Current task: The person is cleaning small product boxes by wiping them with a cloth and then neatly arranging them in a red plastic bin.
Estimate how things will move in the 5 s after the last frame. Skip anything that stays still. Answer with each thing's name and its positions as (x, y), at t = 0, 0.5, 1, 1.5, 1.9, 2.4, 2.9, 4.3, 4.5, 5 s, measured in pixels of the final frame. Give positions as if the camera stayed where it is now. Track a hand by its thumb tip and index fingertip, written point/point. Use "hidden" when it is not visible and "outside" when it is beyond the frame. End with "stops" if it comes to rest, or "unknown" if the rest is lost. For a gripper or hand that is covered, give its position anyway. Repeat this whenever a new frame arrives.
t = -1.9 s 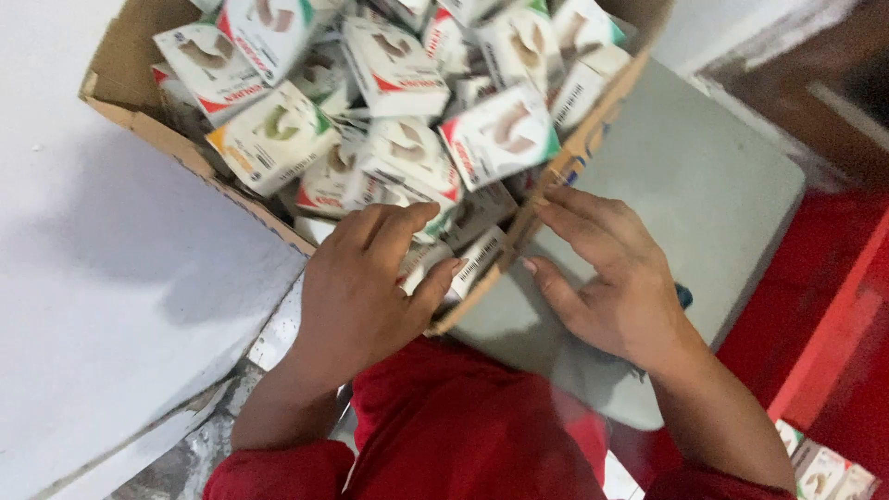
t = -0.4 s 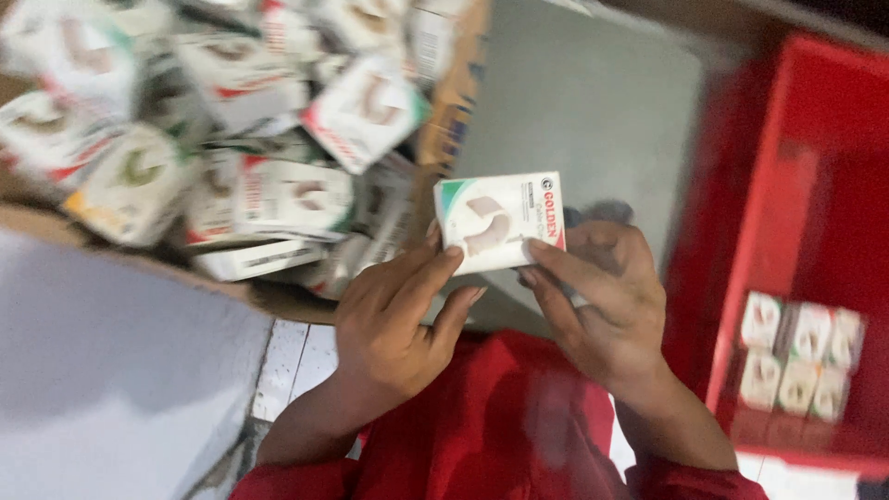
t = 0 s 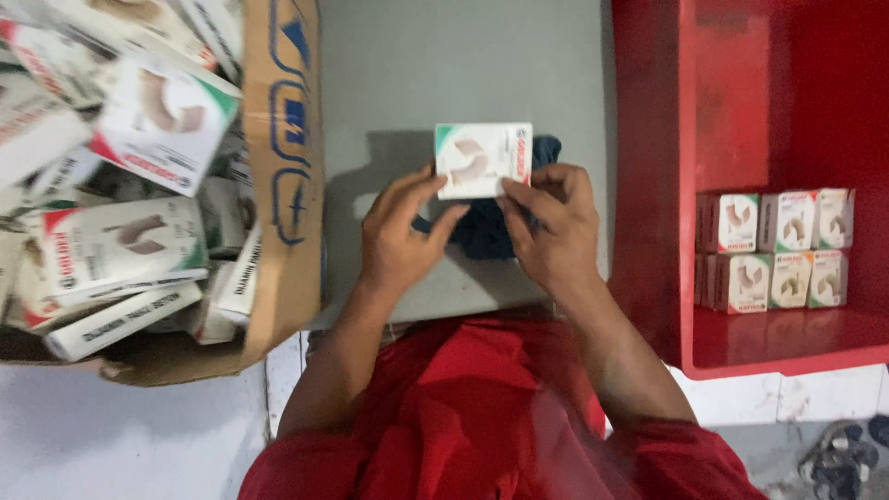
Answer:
dark blue cloth: (489, 222) (498, 205) (491, 182) (480, 194) (482, 190) (479, 191) (481, 192) (471, 202) stops
left hand: (461, 211)/(442, 179) (460, 198)/(432, 174) (466, 194)/(455, 125) (462, 201)/(454, 132) (467, 200)/(462, 129) (460, 200)/(462, 137) (452, 204)/(452, 114) (450, 194)/(452, 121) (456, 197)/(454, 123) (464, 191)/(464, 128)
right hand: (506, 200)/(505, 184) (502, 197)/(520, 147) (507, 163)/(496, 116) (473, 194)/(474, 159) (486, 182)/(485, 138) (458, 192)/(459, 160) (444, 195)/(434, 168) (440, 188)/(430, 166) (468, 190)/(462, 168) (473, 176)/(477, 145)

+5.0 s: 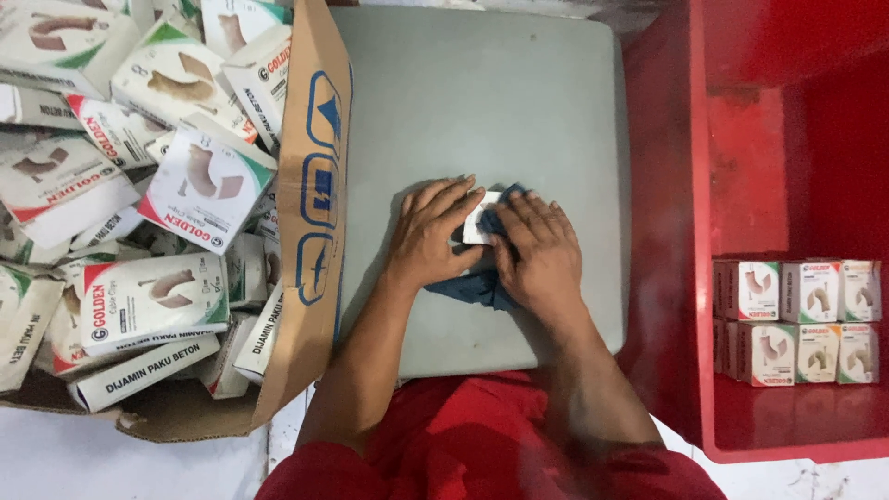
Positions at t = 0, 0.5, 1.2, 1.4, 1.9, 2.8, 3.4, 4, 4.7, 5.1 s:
small white Golden cable clips box: (490, 218) (491, 215) (497, 215) (494, 216) (504, 214) (503, 215) (490, 216) (518, 213) (492, 213) (495, 218)
left hand: (481, 248)/(483, 190) (479, 243)/(486, 191) (480, 247)/(488, 197) (480, 247)/(487, 195) (480, 248)/(485, 199) (465, 251)/(477, 183) (486, 229)/(475, 204) (480, 226)/(487, 202) (472, 212)/(463, 172) (477, 251)/(467, 178)
right hand: (490, 235)/(495, 206) (495, 229)/(497, 201) (513, 225)/(508, 196) (498, 229)/(491, 200) (484, 229)/(484, 201) (475, 239)/(474, 214) (503, 237)/(508, 211) (474, 239)/(472, 202) (507, 214)/(515, 185) (493, 233)/(488, 200)

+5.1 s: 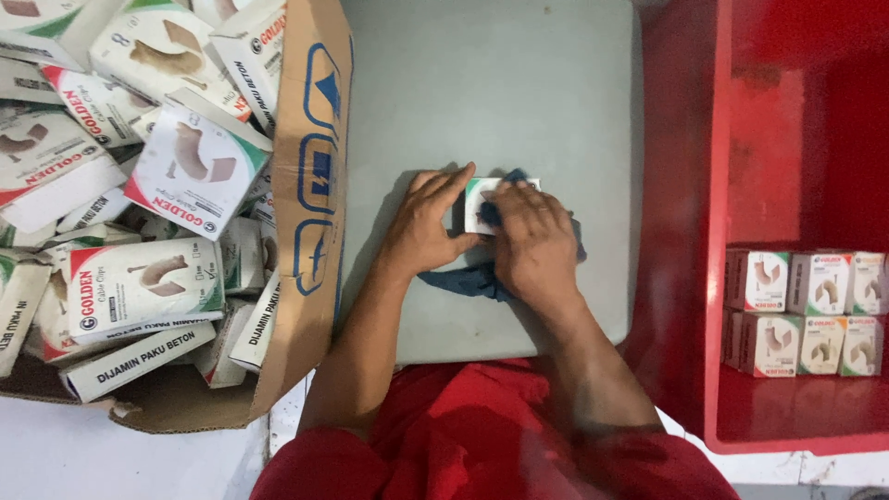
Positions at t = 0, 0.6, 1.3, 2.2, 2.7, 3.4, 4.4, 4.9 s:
dark blue cloth: (500, 247) (501, 248) (504, 254) (504, 249) (505, 255) (495, 248) (510, 263) (511, 257)
left hand: (481, 239)/(472, 163) (471, 240)/(476, 168) (478, 241)/(484, 175) (473, 238)/(477, 166) (470, 237)/(481, 173) (468, 238)/(477, 170) (480, 241)/(486, 175) (495, 226)/(482, 174)
right hand: (498, 221)/(493, 186) (491, 212)/(497, 180) (522, 209)/(518, 190) (476, 228)/(504, 182) (466, 270)/(475, 222) (454, 253)/(455, 213) (517, 222)/(532, 186) (521, 222)/(540, 189)

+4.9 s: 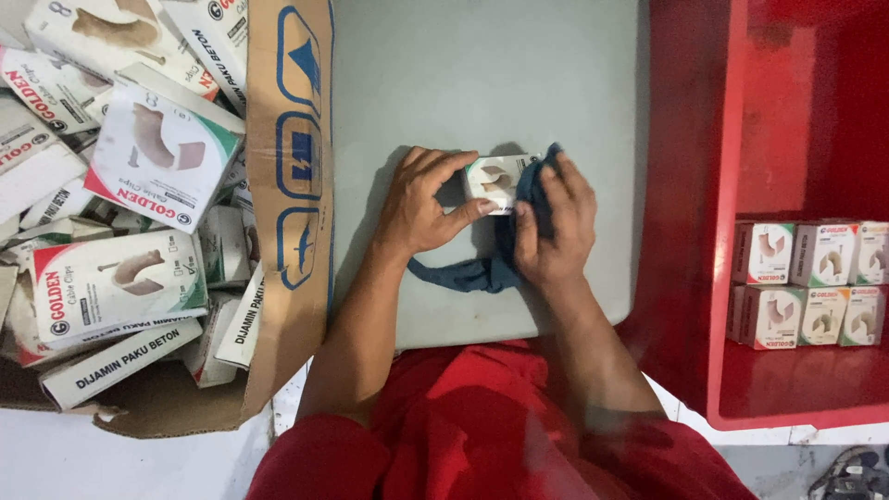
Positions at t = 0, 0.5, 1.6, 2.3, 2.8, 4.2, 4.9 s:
small white Golden cable clips box: (501, 185) (504, 195) (515, 188) (493, 191) (480, 181) (486, 175) (495, 174)
dark blue cloth: (511, 242) (516, 219) (518, 233) (511, 219) (501, 221) (502, 224) (509, 226)
left hand: (494, 209)/(479, 153) (498, 217)/(497, 175) (487, 203)/(492, 171) (491, 204)/(494, 171) (475, 191)/(480, 162) (470, 178)/(463, 150) (468, 208)/(471, 140)
right hand: (521, 204)/(542, 168) (512, 199)/(525, 168) (569, 197)/(586, 164) (528, 205)/(530, 181) (519, 188)/(523, 158) (530, 170)/(540, 136) (522, 203)/(521, 176)

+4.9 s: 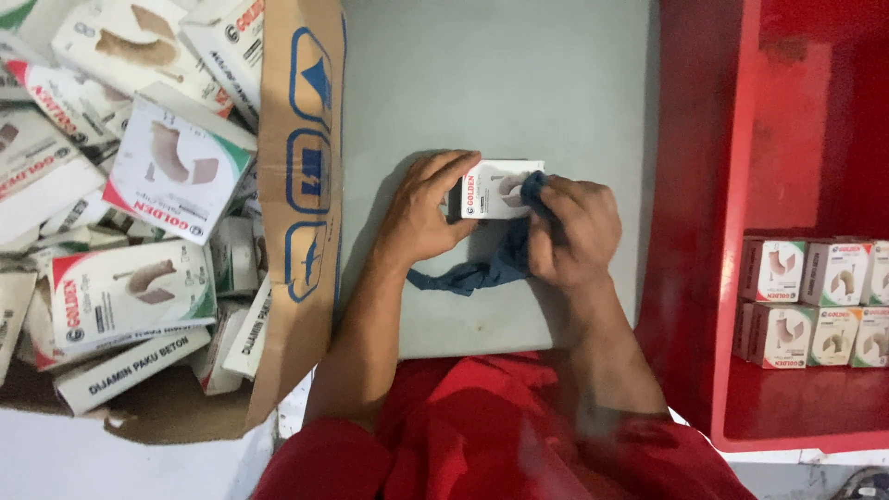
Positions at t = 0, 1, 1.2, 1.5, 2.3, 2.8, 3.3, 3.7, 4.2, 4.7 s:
dark blue cloth: (514, 242) (500, 239) (491, 235) (502, 245) (496, 233) (508, 236) (508, 241) (504, 234) (513, 239) (505, 240)
left hand: (474, 222)/(478, 156) (470, 228)/(475, 152) (465, 229)/(477, 152) (474, 228)/(482, 156) (473, 227)/(481, 154) (477, 228)/(486, 158) (481, 229)/(486, 162) (471, 229)/(479, 152) (483, 218)/(478, 160) (492, 205)/(473, 168)
right hand: (528, 220)/(526, 193) (492, 201)/(488, 170) (467, 219)/(461, 193) (504, 212)/(505, 184) (486, 195)/(481, 174) (514, 188)/(511, 170) (522, 189)/(518, 168) (471, 221)/(467, 193) (526, 191)/(534, 164) (524, 198)/(525, 179)

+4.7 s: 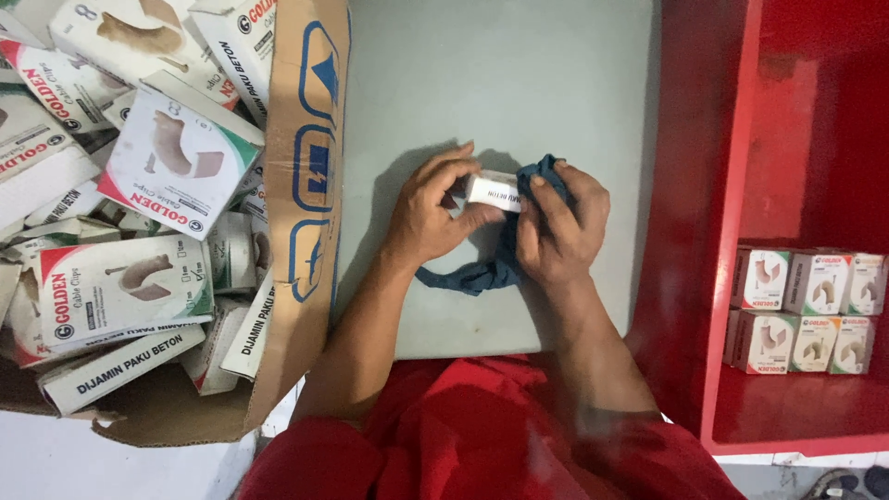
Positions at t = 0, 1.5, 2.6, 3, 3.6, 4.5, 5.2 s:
small white Golden cable clips box: (497, 192) (477, 187) (485, 205) (493, 193) (511, 181) (497, 188) (498, 187)
dark blue cloth: (510, 242) (506, 231) (514, 203) (519, 211) (518, 227) stops
left hand: (499, 207)/(479, 169) (477, 201)/(478, 172) (493, 207)/(503, 193) (494, 209)/(489, 183) (482, 197)/(470, 150) (481, 222)/(480, 144) (473, 224)/(479, 141)
right hand: (529, 200)/(532, 182) (519, 217)/(525, 191) (513, 216)/(513, 184) (518, 230)/(517, 196) (554, 203)/(560, 175) (514, 195)/(527, 172) (510, 206)/(517, 190)

